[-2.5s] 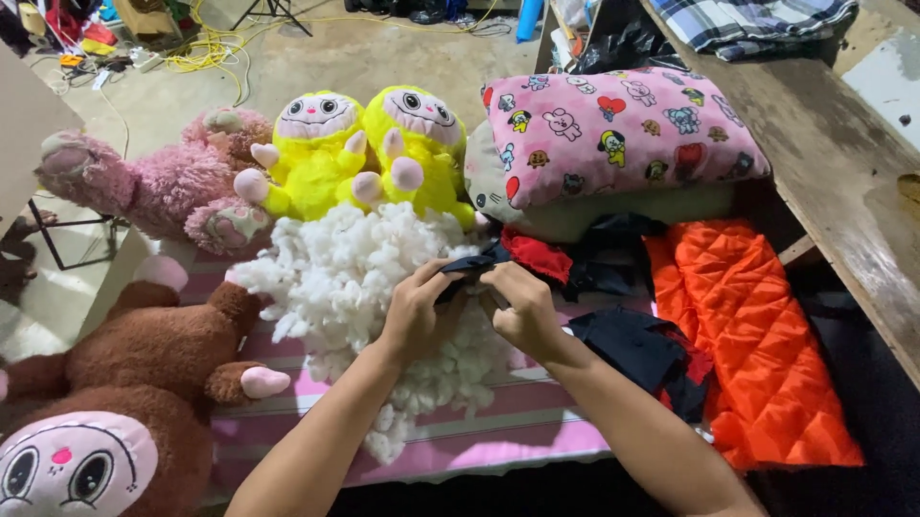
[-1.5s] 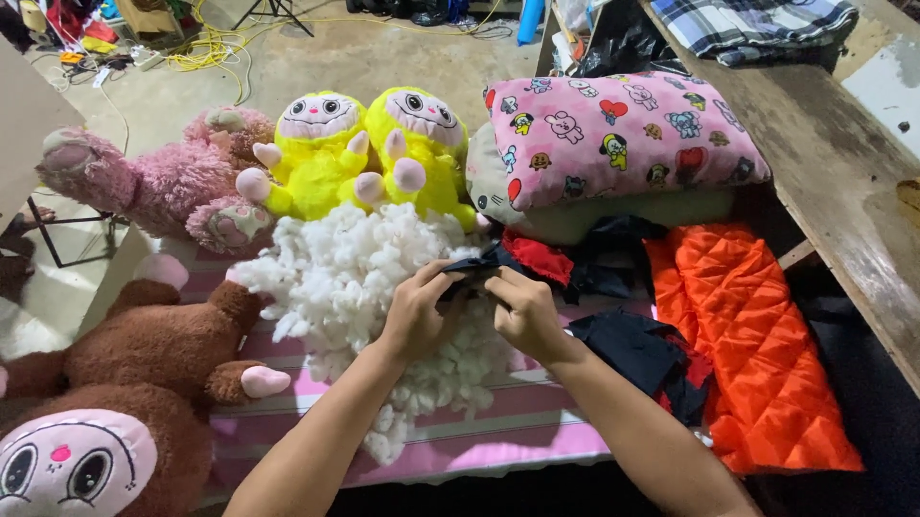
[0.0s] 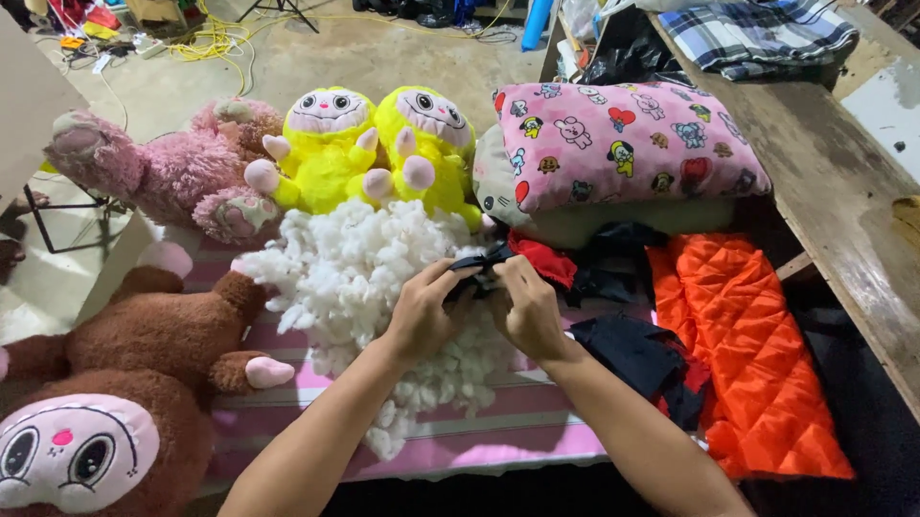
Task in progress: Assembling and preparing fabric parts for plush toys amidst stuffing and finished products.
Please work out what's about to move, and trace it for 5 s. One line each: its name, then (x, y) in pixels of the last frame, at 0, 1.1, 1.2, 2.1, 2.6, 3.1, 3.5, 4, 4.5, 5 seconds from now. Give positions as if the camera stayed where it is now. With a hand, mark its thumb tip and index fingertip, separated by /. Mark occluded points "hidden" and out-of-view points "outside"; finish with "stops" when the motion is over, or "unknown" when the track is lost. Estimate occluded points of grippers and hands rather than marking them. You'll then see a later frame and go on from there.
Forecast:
right hand: (499, 283)/(488, 279) (489, 280)/(488, 279) (492, 284)/(488, 275) (509, 288)/(488, 280) (500, 289)/(480, 285) (486, 293)/(477, 274) (477, 298)/(476, 292) (498, 274)/(495, 273) (483, 281)/(482, 279) (500, 278)/(492, 277)

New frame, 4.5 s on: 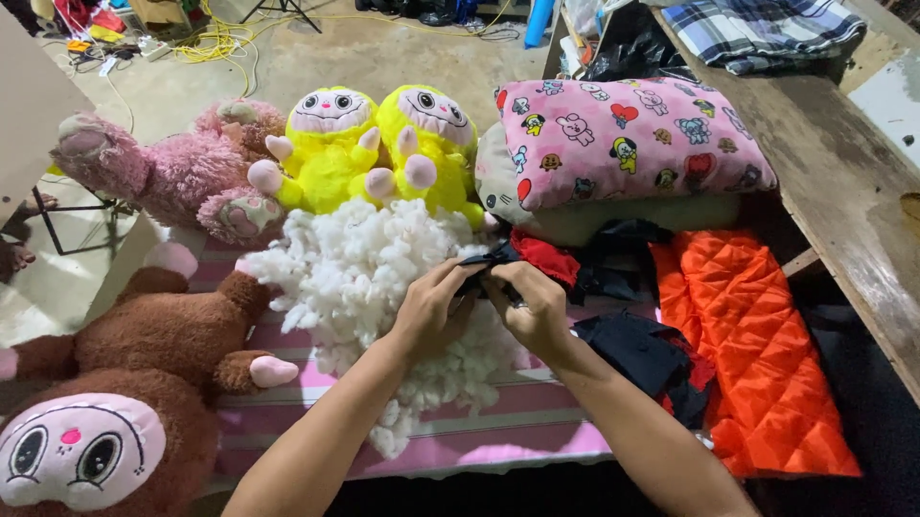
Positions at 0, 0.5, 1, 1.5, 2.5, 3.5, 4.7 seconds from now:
left hand: (474, 283)/(488, 265) (478, 281)/(490, 264) (478, 283)/(490, 263) (473, 281)/(479, 276) (475, 277)/(480, 275) (487, 287)/(486, 282) (482, 281)/(473, 282)

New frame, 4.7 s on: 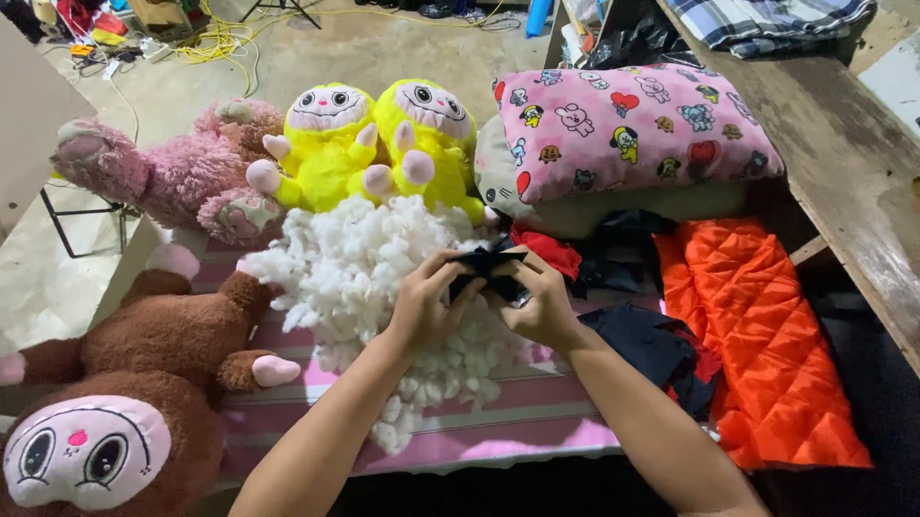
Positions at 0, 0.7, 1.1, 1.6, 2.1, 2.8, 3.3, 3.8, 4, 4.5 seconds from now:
small black fabric piece: (486, 271) (484, 270) (491, 265) (511, 259) (513, 261) (515, 258) (510, 259) (488, 272) stops
left hand: (482, 277)/(473, 278) (480, 278)/(474, 279) (479, 285)/(479, 250) (495, 318)/(492, 298) (489, 312)/(490, 301) (466, 273)/(474, 268) (460, 273)/(464, 270) (466, 266)/(468, 271) (468, 269)/(475, 270) (469, 271)/(475, 268)
right hand: (485, 288)/(488, 277) (487, 291)/(485, 266) (504, 288)/(501, 283) (509, 276)/(523, 258) (508, 273)/(526, 258) (507, 272)/(530, 253) (500, 275)/(520, 245) (477, 297)/(485, 272) (479, 296)/(486, 274) (489, 293)/(489, 285)

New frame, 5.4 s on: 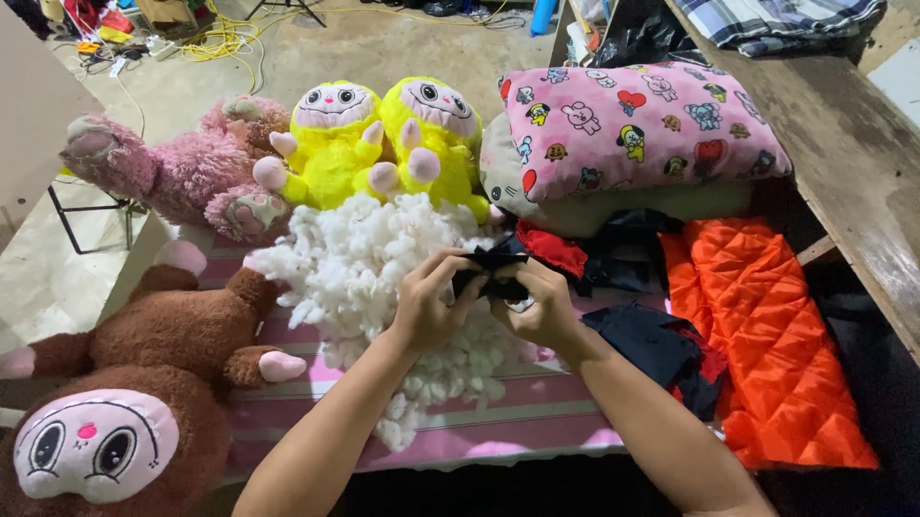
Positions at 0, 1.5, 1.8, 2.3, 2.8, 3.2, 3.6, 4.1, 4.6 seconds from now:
small black fabric piece: (492, 270) (513, 260) (524, 254) (519, 257) (519, 258) (522, 252) (523, 250) (501, 262) (490, 275)
white stuffing tuft: hidden hidden hidden hidden hidden (470, 299) (468, 296) (478, 267) (473, 268)
left hand: (481, 273)/(479, 270) (482, 273)/(464, 240) (500, 316)/(503, 297) (493, 312)/(492, 298) (493, 304)/(500, 294) (491, 294)/(487, 290) (481, 285)/(493, 279) (483, 282)/(488, 270) (473, 274)/(479, 261)
right hand: (488, 292)/(494, 283) (513, 276)/(523, 271) (521, 267)/(538, 264) (516, 268)/(534, 264) (514, 269)/(531, 264) (518, 267)/(537, 262) (522, 269)/(541, 261) (491, 290)/(506, 270) (481, 290)/(489, 288)

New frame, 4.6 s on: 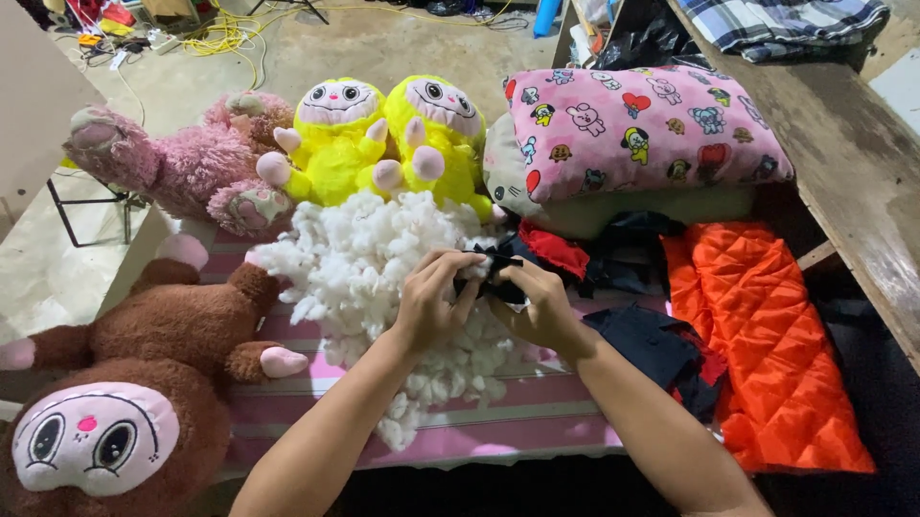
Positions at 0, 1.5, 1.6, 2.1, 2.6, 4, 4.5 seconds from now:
right hand: (484, 289)/(493, 287) (480, 290)/(489, 263) (485, 288)/(486, 269) (491, 289)/(495, 261) (488, 288)/(495, 256) (508, 285)/(507, 268) (501, 295)/(508, 266)

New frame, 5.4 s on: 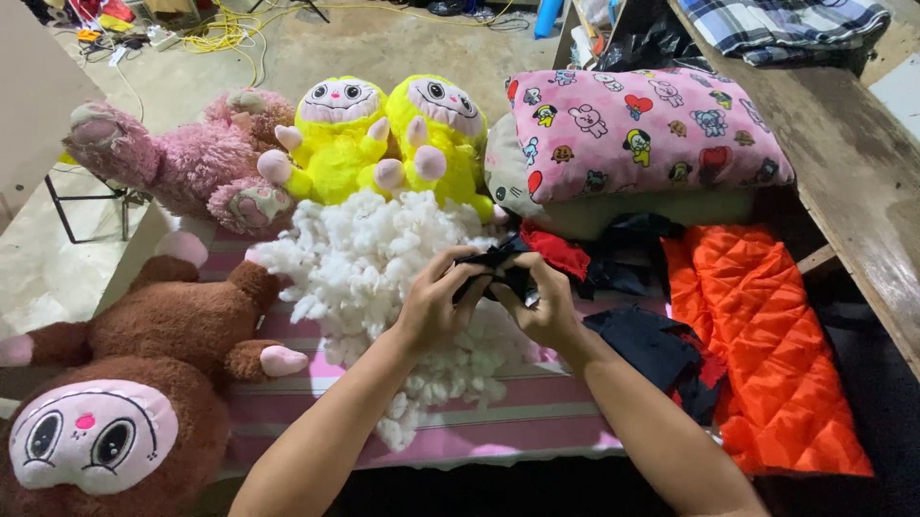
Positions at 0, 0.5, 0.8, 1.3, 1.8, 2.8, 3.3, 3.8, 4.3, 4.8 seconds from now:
small black fabric piece: (496, 269) (494, 271) (494, 274) (495, 276) (499, 282) (493, 263) (523, 250) (536, 247) (533, 249) (513, 262)
left hand: (485, 273)/(488, 272) (483, 270)/(487, 268) (482, 271)/(490, 270) (482, 271)/(487, 270) (490, 281)/(493, 279) (486, 276)/(481, 242) (485, 278)/(479, 252) (499, 315)/(500, 297) (502, 299)/(497, 298) (477, 271)/(479, 270)
right hand: (492, 286)/(501, 270) (493, 288)/(495, 269) (497, 291)/(494, 289) (485, 294)/(491, 284) (488, 312)/(490, 306) (494, 288)/(490, 276) (530, 260)/(539, 244) (542, 255)/(551, 240) (538, 255)/(546, 240) (504, 277)/(512, 259)

